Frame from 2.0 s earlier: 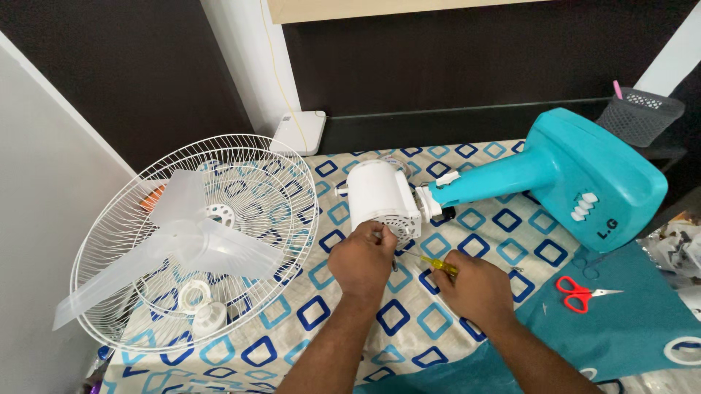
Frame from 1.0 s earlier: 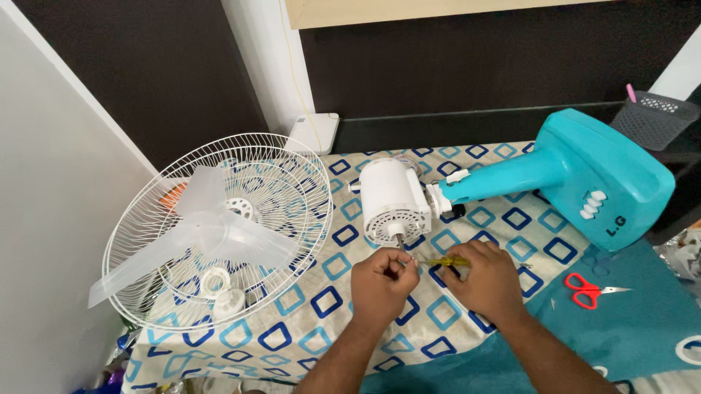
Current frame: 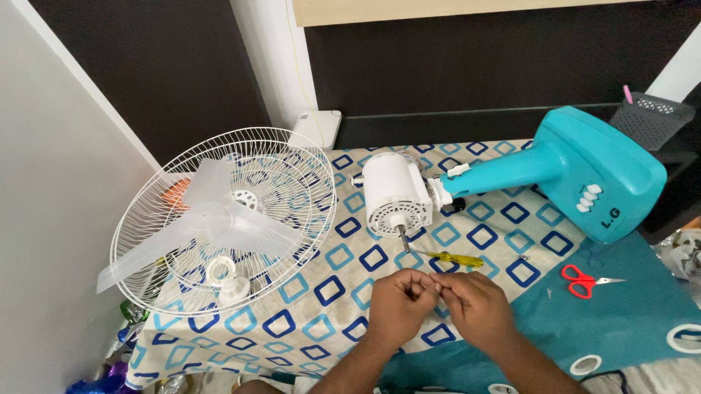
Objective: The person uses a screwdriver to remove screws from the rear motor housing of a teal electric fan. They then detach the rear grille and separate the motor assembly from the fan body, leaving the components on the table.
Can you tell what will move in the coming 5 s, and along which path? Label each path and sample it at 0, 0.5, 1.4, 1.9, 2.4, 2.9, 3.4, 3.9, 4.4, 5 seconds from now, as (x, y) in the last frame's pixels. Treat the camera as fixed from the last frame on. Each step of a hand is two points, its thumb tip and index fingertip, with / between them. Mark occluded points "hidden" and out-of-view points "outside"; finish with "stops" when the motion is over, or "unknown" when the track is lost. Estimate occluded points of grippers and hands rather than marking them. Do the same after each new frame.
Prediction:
small metal screw: (434, 285) (535, 256) stops
left hand: (437, 288)/(434, 289) (389, 257)/(382, 255) (387, 257)/(380, 254) (338, 221)/(352, 204) (379, 220)/(367, 184) (403, 238)/(377, 191) (400, 247)/(379, 199) (399, 247)/(382, 203) (399, 249)/(385, 211) (400, 248)/(378, 194)
right hand: (440, 289)/(436, 275) (536, 262)/(542, 255) (542, 262)/(546, 255) (545, 212)/(480, 206) (439, 230)/(450, 192) (409, 236)/(415, 192) (397, 227)/(404, 196) (391, 226)/(404, 199) (392, 232)/(402, 208) (422, 212)/(436, 185)

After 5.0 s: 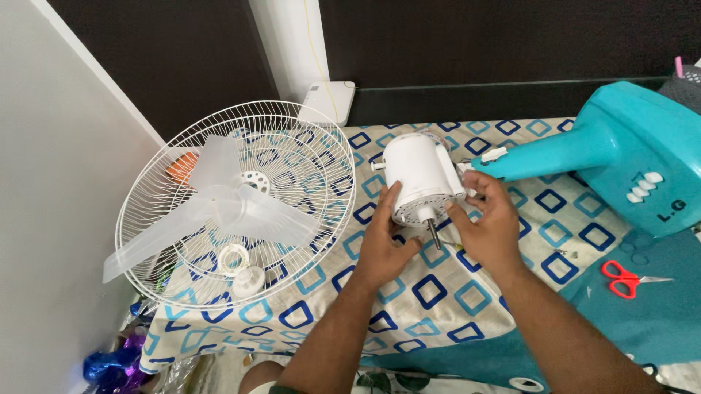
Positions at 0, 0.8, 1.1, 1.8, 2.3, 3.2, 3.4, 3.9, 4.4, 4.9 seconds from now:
left hand: (421, 243)/(398, 182) (422, 242)/(404, 193) (409, 226)/(384, 186) (429, 232)/(393, 198) (442, 249)/(391, 190) (438, 240)/(391, 191) (439, 240)/(392, 195) stops
right hand: (447, 203)/(465, 174) (449, 217)/(458, 190) (455, 214)/(466, 202) (452, 201)/(444, 202) (432, 214)/(431, 200) (427, 208)/(424, 201) (426, 212)/(425, 206) (433, 217)/(451, 204) (432, 215)/(450, 205) (429, 220)/(432, 212)

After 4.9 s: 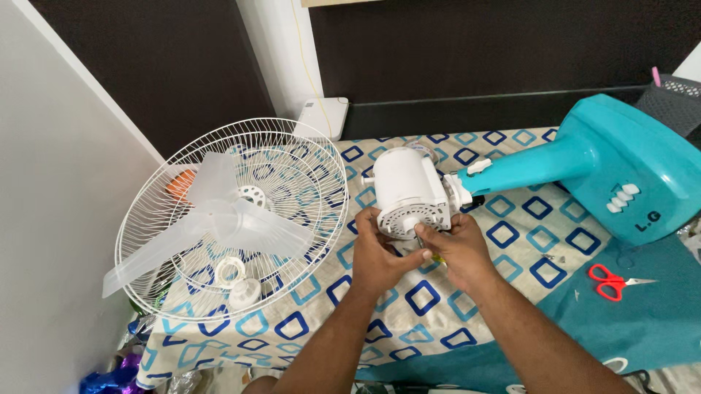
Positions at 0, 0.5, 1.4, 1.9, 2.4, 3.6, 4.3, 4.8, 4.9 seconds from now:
white vented motor cover plate: (412, 220) (412, 218) (414, 213) (412, 214) (412, 213) (412, 215) (414, 207) stops
left hand: (428, 250)/(383, 210) (429, 251)/(383, 207) (396, 229)/(380, 217) (397, 229)/(381, 222) (396, 228)/(379, 220) (400, 228)/(382, 222) (402, 234)/(387, 224) stops
right hand: (419, 228)/(423, 220) (423, 225)/(441, 216) (429, 225)/(437, 215) (425, 227)/(433, 220) (426, 227)/(431, 228) (421, 224)/(417, 243) (423, 214)/(419, 231) stops

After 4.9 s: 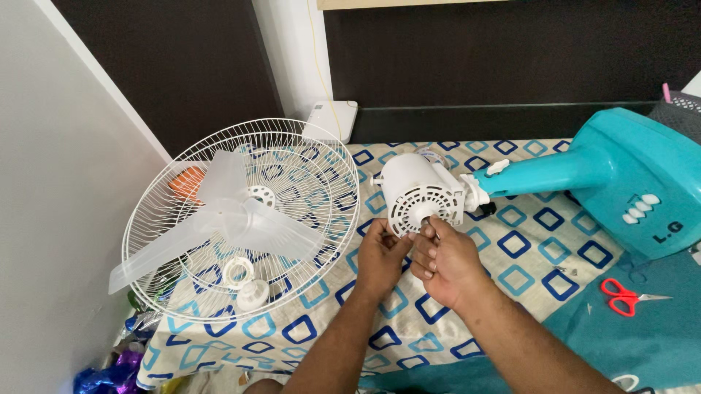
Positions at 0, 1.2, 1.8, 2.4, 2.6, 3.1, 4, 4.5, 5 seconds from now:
yellow-handled screwdriver: (433, 262) (433, 262) (441, 259) (448, 257) (451, 256) (476, 264) (439, 284) (443, 279) (449, 281)
right hand: (434, 216)/(431, 235) (449, 236)/(447, 232) (427, 236)/(436, 226) (428, 239)/(440, 228) (438, 257)/(450, 236) (481, 277)/(485, 267) (442, 272)/(427, 277) (443, 261)/(430, 271) (439, 260)/(436, 275)

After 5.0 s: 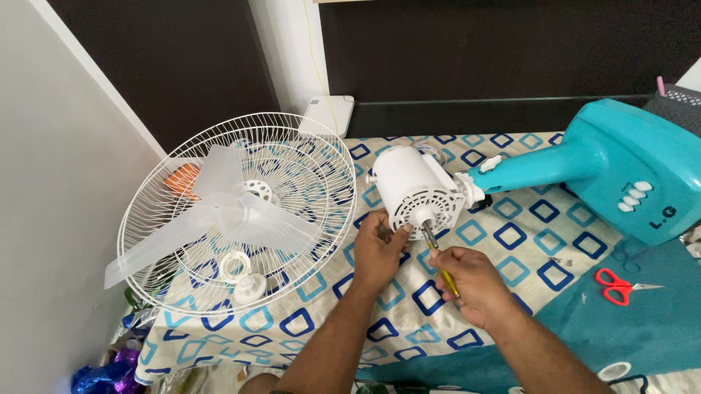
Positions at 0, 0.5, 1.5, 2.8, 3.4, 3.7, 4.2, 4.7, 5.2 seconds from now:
yellow-handled screwdriver: (445, 274) (438, 254) (435, 257) (436, 273) (435, 276) (436, 274) (432, 272) (431, 268) (437, 271)
left hand: (410, 226)/(399, 216) (410, 227)/(400, 219) (416, 229)/(400, 235) (453, 293)/(427, 280) (451, 290)/(435, 285) (446, 286)/(444, 286) (430, 276)/(446, 274) (443, 276)/(447, 286) (433, 272)/(449, 271)
right hand: (435, 253)/(433, 267) (431, 261)/(443, 264) (432, 263)/(438, 274) (433, 264)/(422, 264) (427, 261)/(426, 262) (423, 261)/(427, 263) (433, 255)/(422, 261) (427, 256)/(428, 255) (435, 254)/(428, 257)

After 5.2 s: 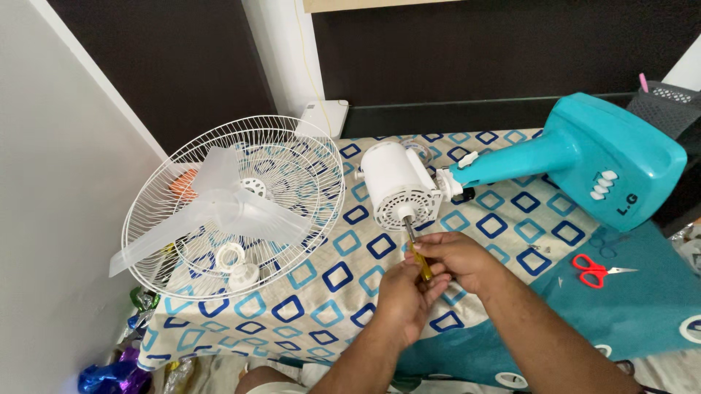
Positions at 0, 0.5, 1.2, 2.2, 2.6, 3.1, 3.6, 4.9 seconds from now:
left hand: (415, 260)/(431, 259) (421, 262)/(433, 267) (420, 260)/(432, 270) (427, 262)/(429, 271) (416, 262)/(423, 258) (430, 261)/(435, 273) (416, 264)/(434, 262) (417, 263)/(425, 276)
right hand: (418, 244)/(412, 247) (411, 243)/(411, 247) (419, 244)/(416, 242) (418, 243)/(416, 239) (426, 241)/(415, 248) (420, 245)/(420, 241) (420, 247)/(415, 244) (413, 246)/(409, 263)

